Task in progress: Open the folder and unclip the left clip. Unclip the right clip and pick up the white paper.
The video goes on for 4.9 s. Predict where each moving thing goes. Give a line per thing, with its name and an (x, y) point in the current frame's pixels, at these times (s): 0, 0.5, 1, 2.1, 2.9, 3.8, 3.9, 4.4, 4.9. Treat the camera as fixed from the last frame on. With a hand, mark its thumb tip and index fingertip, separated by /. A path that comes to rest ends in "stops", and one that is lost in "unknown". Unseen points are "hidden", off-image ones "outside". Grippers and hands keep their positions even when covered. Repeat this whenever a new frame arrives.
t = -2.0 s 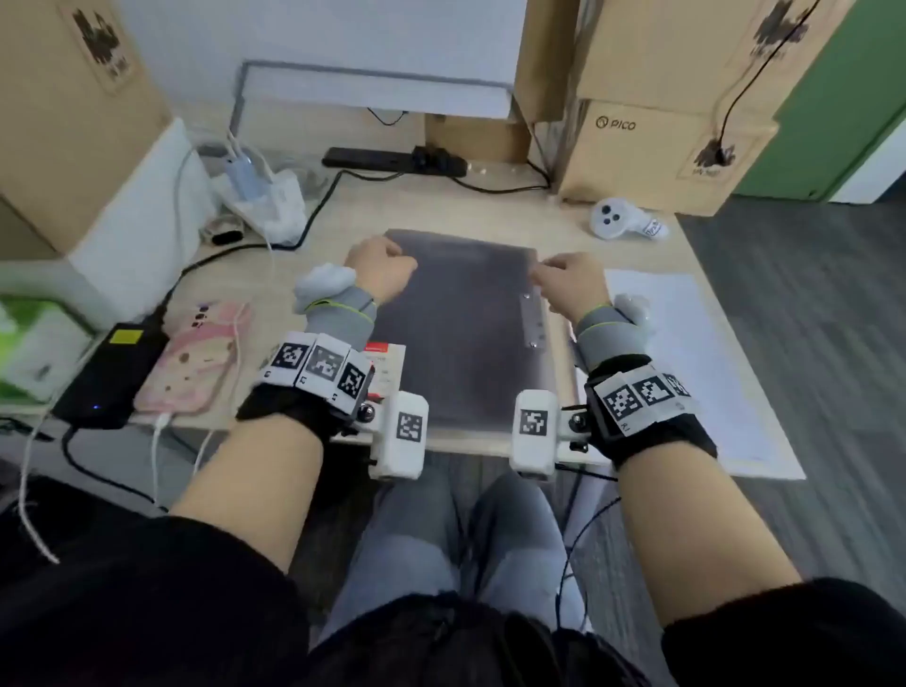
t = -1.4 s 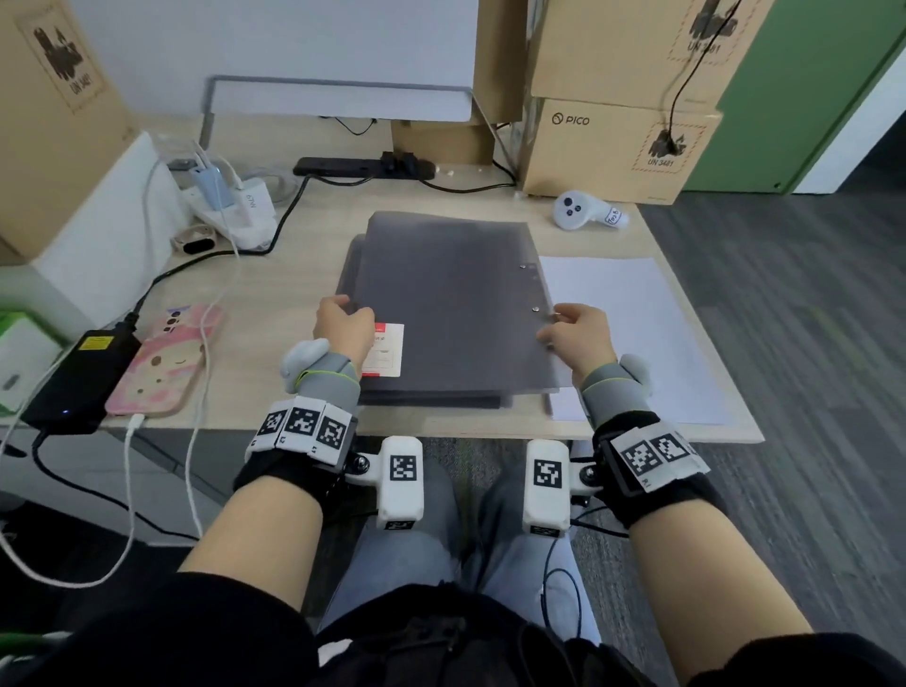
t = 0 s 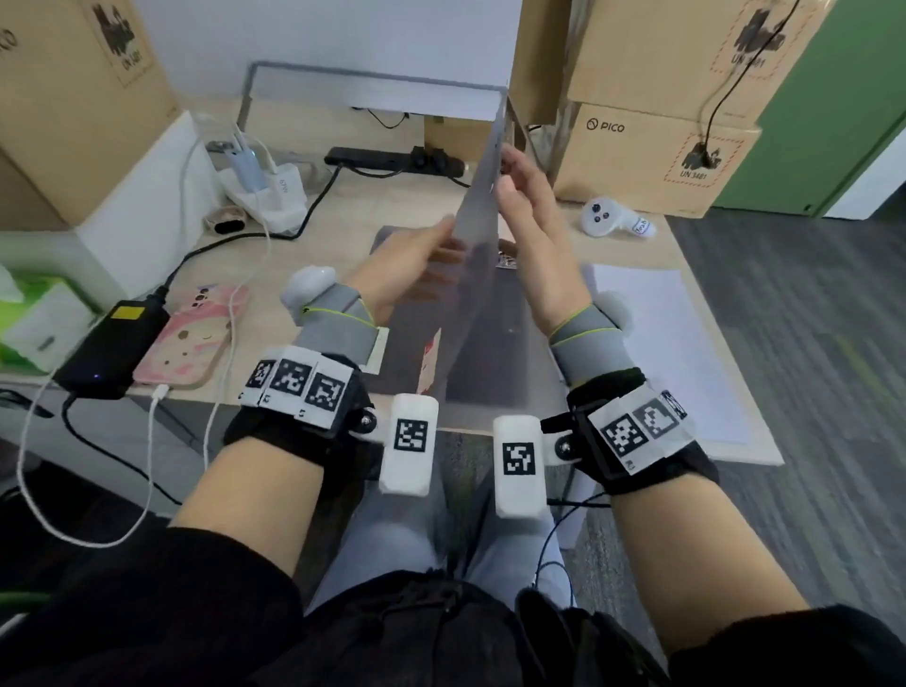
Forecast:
translucent grey clip folder: (478, 305) (415, 321) (443, 306) (459, 322) (471, 322) (462, 352) stops
left hand: (452, 218)/(468, 251) (262, 234)/(293, 236) (253, 297)/(251, 308) (265, 319)/(275, 322) (280, 284)/(288, 267) (480, 269)/(487, 268) (491, 264)/(495, 256) (500, 252)/(496, 252) (491, 257)/(492, 257)
right hand: (499, 180)/(494, 155) (319, 257)/(341, 229) (336, 295)/(353, 283) (346, 302)/(367, 286) (346, 306)/(367, 290) (515, 293)/(518, 289) (519, 290)/(527, 288) (514, 291)/(535, 290) (511, 290)/(533, 291)

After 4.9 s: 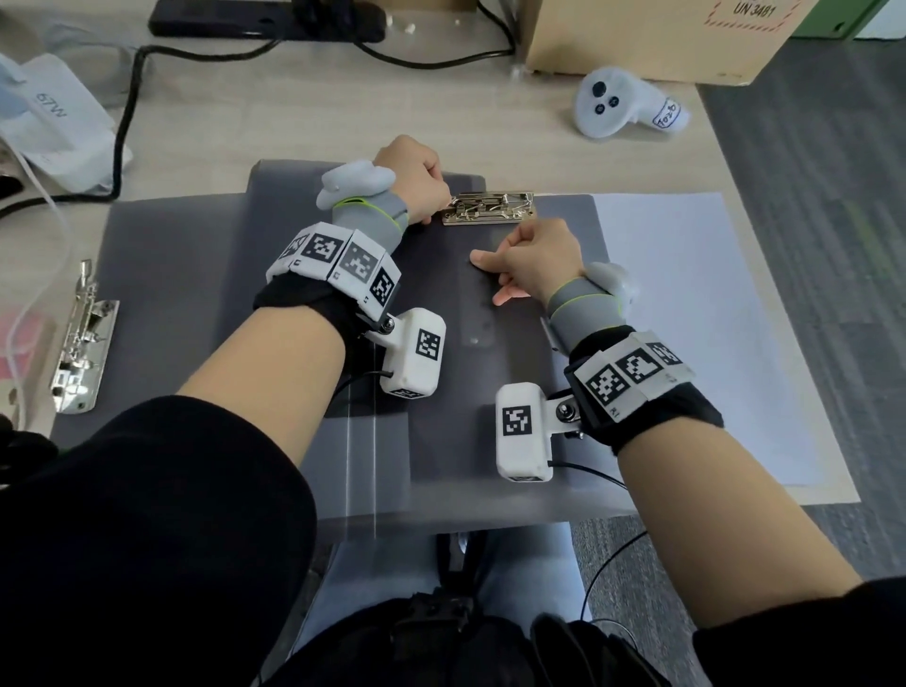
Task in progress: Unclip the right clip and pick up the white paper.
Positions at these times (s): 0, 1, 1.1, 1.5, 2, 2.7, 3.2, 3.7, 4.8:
white paper sheet: (679, 297) (679, 297) (679, 297) (679, 297) (679, 297) (647, 314) (650, 316) (656, 313) (724, 159)
left hand: (434, 196)/(436, 201) (486, 174)/(516, 173) (478, 181)/(510, 178) (502, 275)/(530, 272) (618, 386)/(634, 373) (618, 364)/(628, 366) (622, 366)/(630, 368) (621, 366)/(628, 366) (620, 242)/(612, 211)
right hand: (469, 255)/(502, 257) (470, 255)/(503, 263) (478, 253)/(504, 265) (570, 314)/(565, 312) (753, 412)/(780, 378) (750, 406)/(781, 377) (754, 405)/(788, 357) (754, 402)/(799, 350) outside

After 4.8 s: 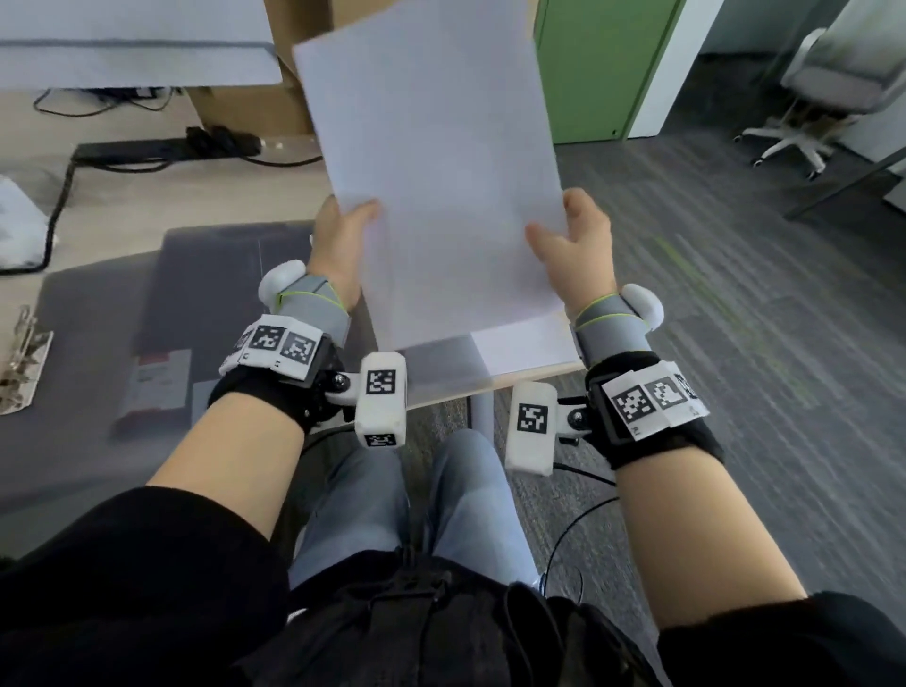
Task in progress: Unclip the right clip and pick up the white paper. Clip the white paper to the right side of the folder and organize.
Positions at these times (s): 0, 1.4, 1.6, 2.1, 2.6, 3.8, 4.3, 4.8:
white paper sheet: (442, 170) (365, 324) (363, 319) (357, 308) (352, 310) (350, 302) (344, 298) (335, 305)
left hand: (383, 208)/(378, 195) (292, 311)/(285, 310) (288, 308)/(284, 307) (289, 300)/(289, 299) (269, 295)/(276, 299) (286, 251)/(289, 236) (326, 269)/(325, 249) (326, 271)/(326, 249)
right hand: (530, 233)/(538, 218) (441, 315)/(444, 319) (441, 310)/(437, 311) (433, 289)/(439, 286) (435, 290)/(434, 293) (411, 242)/(420, 241) (353, 195)/(366, 199) (302, 211)/(307, 216)

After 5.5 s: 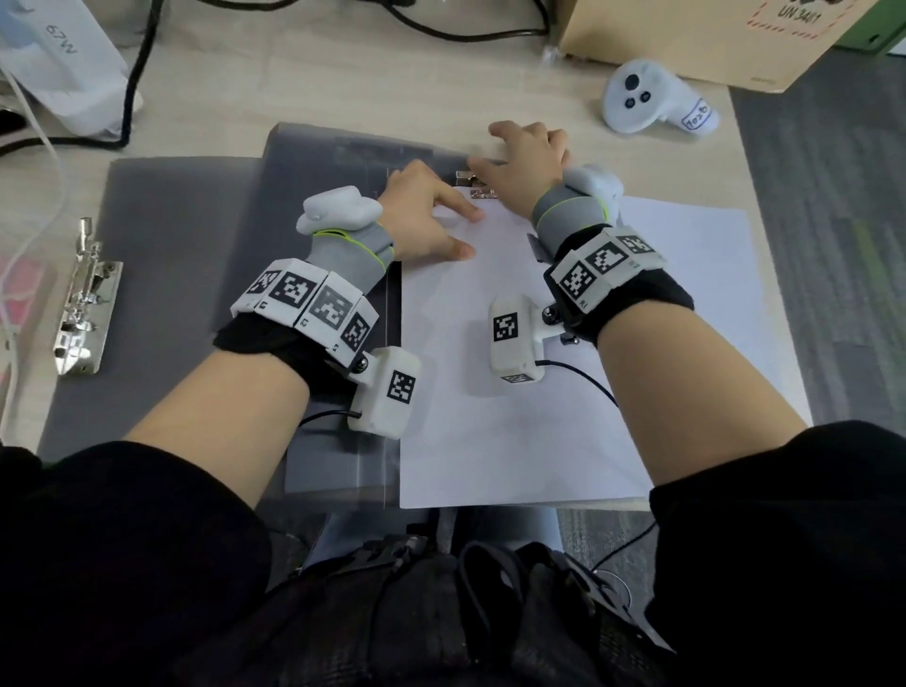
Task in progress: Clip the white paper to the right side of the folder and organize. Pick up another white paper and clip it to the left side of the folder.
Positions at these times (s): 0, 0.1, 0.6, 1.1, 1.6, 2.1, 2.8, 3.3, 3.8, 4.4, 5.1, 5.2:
white paper sheet: (495, 347) (494, 341) (537, 322) stops
white paper sheet: (708, 283) (708, 283) (708, 283) (708, 283) (675, 325) (692, 313) outside (668, 189) (371, 259) (258, 293) (242, 306) (238, 308)
left hand: (478, 250)/(483, 209) (483, 250)/(485, 207) (553, 315)/(543, 283) (653, 437)/(647, 391) (632, 416)/(645, 377) (631, 415)/(646, 376) (747, 265)/(712, 230) (487, 288)/(500, 266) (259, 297)/(236, 247) (52, 315)/(79, 267) (34, 290)/(55, 242) (8, 289)/(23, 247)
right hand: (474, 156)/(493, 128) (482, 164)/(497, 139) (610, 278)/(608, 253) (729, 415)/(762, 376) (731, 409)/(756, 380) (755, 399)/(764, 373) outside (699, 344)/(742, 358) (427, 313)/(430, 309) (303, 319)/(316, 308) (255, 340)/(317, 294) (253, 342)/(314, 295)

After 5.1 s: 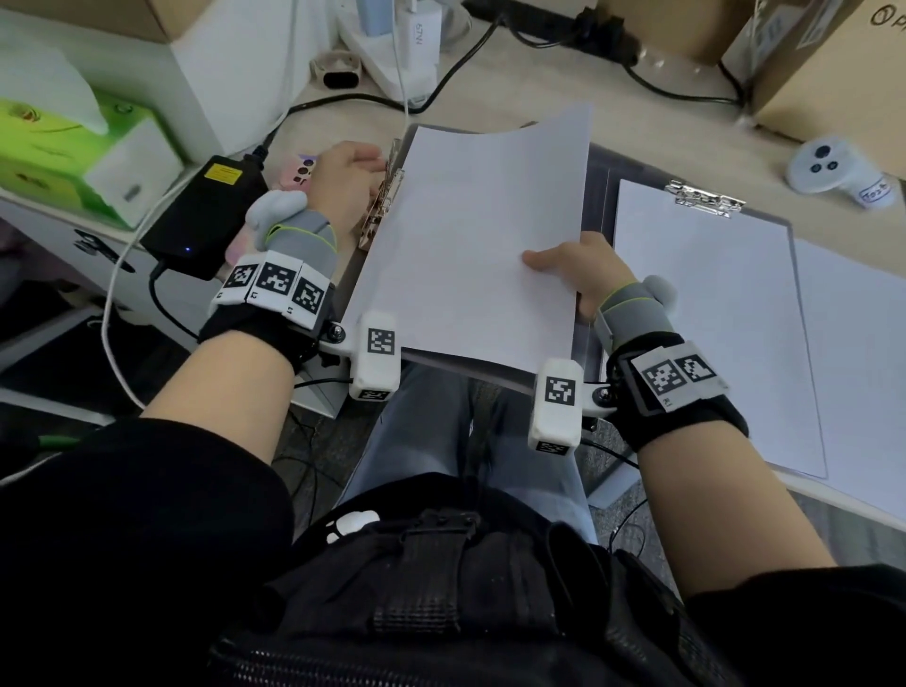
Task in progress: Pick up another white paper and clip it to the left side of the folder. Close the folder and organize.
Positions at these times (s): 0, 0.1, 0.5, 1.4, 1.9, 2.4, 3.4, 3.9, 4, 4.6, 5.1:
translucent grey clip folder: (592, 305) (592, 305) (592, 305) (592, 305) (592, 305) (592, 305) (613, 314) (605, 337) (607, 345) (707, 387) (833, 372)
left hand: (364, 185)/(380, 159) (358, 178)/(378, 153) (357, 188)/(366, 204) (391, 184)/(384, 230) (367, 233)/(361, 228) (368, 230)/(372, 221) (393, 266)/(363, 225) (369, 280)/(356, 273) (345, 258)/(348, 241) (701, 143)/(724, 92) (693, 323)/(645, 274)
right hand: (514, 256)/(540, 248) (512, 258)/(539, 247) (516, 263)/(524, 254) (521, 257)/(536, 256) (519, 253)/(539, 252) (525, 250)/(571, 232) (576, 319)/(592, 285) (560, 338)/(567, 297) (557, 333)/(565, 295) (681, 242)/(631, 267) outside

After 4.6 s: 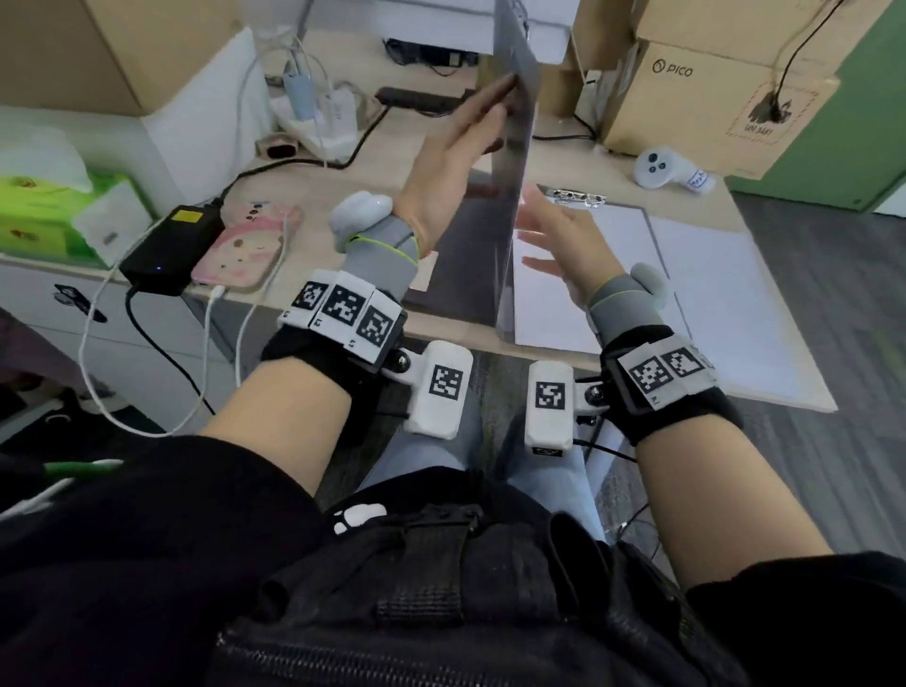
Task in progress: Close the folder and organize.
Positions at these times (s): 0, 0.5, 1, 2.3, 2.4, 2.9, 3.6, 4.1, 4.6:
translucent grey clip folder: (517, 234) (629, 248) (590, 249) stops
translucent grey clip folder: (460, 262) (460, 262) (460, 262) (398, 144) (384, 119) (507, 148) (604, 236) (538, 212) (522, 230)
left hand: (494, 110)/(507, 86) (567, 267)/(530, 244) (524, 261)/(494, 232) (374, 158)/(372, 163) (355, 143)/(354, 135) (451, 164)/(451, 158) (538, 249)/(533, 252) (458, 231)/(455, 225) (461, 249)/(443, 260)
right hand: (518, 187)/(500, 220) (765, 264)/(751, 252) (622, 290)/(626, 278) (483, 218)/(498, 229) (470, 202)/(479, 226) (581, 213)/(591, 225) (658, 285)/(674, 291) (601, 260)/(616, 264) (597, 264)/(605, 273)

